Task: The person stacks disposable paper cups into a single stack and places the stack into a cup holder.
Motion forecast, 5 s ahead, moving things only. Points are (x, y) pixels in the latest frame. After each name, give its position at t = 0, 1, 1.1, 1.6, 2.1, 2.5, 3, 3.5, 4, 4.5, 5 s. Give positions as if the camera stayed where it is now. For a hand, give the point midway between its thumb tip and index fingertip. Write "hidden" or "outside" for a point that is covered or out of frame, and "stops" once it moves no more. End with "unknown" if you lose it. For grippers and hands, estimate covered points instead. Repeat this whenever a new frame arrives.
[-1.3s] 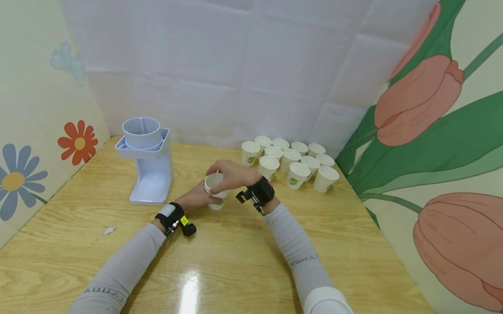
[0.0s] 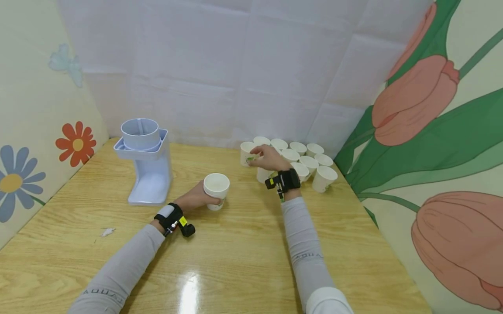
white paper cup with green logo: (264, 173) (262, 172) (261, 173) (253, 174) (248, 171) (244, 167) (236, 164) (224, 174) (221, 176) stops
right hand: (259, 159) (265, 165) (264, 166) (257, 164) (253, 157) (252, 151) (247, 149) (234, 157) (226, 163) (225, 167) (220, 174)

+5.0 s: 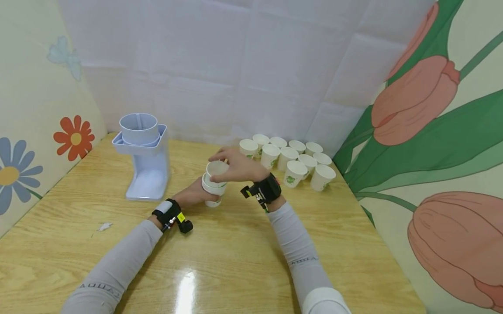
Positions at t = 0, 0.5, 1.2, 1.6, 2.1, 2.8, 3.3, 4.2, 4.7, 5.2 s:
white paper cup with green logo: (248, 148) (248, 148) (248, 148) (248, 148) (248, 148) (240, 149) (239, 152) (237, 163) (238, 171) (234, 164)
right hand: (219, 171) (216, 176) (215, 181) (216, 170) (245, 143) (250, 146) (248, 148) (247, 156) (245, 166) (243, 155)

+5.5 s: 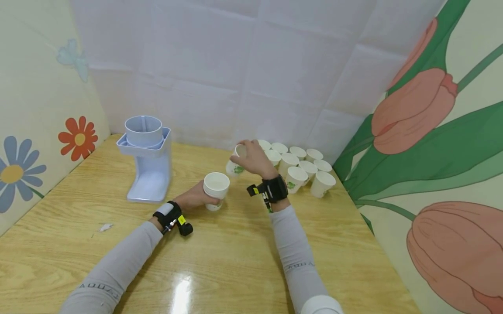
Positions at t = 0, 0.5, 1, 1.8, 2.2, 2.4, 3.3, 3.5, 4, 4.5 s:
white paper cup with green logo: (237, 161) (231, 161) (223, 171) (220, 174) (219, 175) (218, 175) (214, 179) (214, 180) hidden hidden
right hand: (244, 151) (240, 149) (228, 161) (223, 168) (220, 170) (219, 172) (215, 181) (213, 179) (227, 161) (260, 152)

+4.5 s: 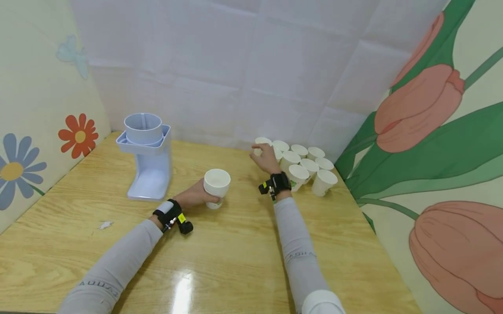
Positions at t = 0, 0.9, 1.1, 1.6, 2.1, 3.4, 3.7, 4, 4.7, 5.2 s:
white paper cup with green logo: (276, 156) (265, 162) (261, 164) (257, 169) (256, 172) (240, 163) (238, 161) (234, 161) (225, 172) (221, 174)
right hand: (261, 150) (271, 157) (268, 157) (263, 160) (263, 160) (249, 147) (248, 145) (244, 146) (229, 160) (222, 167)

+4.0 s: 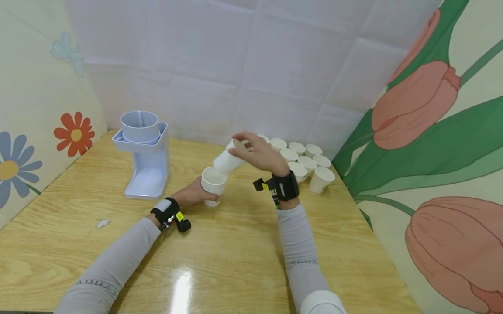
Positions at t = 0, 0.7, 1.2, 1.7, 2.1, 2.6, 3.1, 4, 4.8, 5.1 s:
white paper cup with green logo: (230, 158) (221, 169) (217, 171) (214, 174) (212, 176) hidden hidden hidden hidden hidden
white paper cup with green logo: (263, 139) (263, 139) (263, 139) (263, 139) (263, 139) (263, 139) (263, 139) (251, 145) (245, 157) (247, 160)
right hand: (241, 143) (227, 158) (220, 165) (215, 172) (214, 175) (222, 157) (253, 138) (264, 141) (260, 152) (259, 156)

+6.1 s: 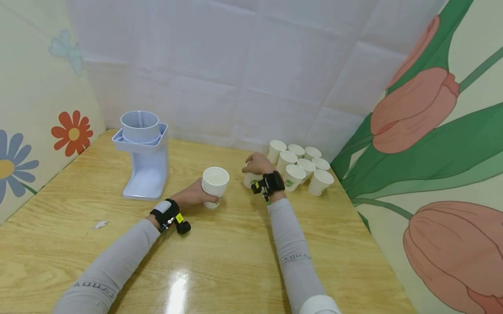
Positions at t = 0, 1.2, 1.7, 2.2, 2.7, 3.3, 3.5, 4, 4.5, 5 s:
white paper cup with green logo: (251, 176) (241, 155) (228, 164) (220, 168) (218, 171) (216, 173) (215, 173) (212, 176) hidden hidden
right hand: (254, 166) (249, 145) (234, 155) (224, 162) (217, 165) (217, 167) (216, 170) (213, 177) (237, 160) (271, 156)

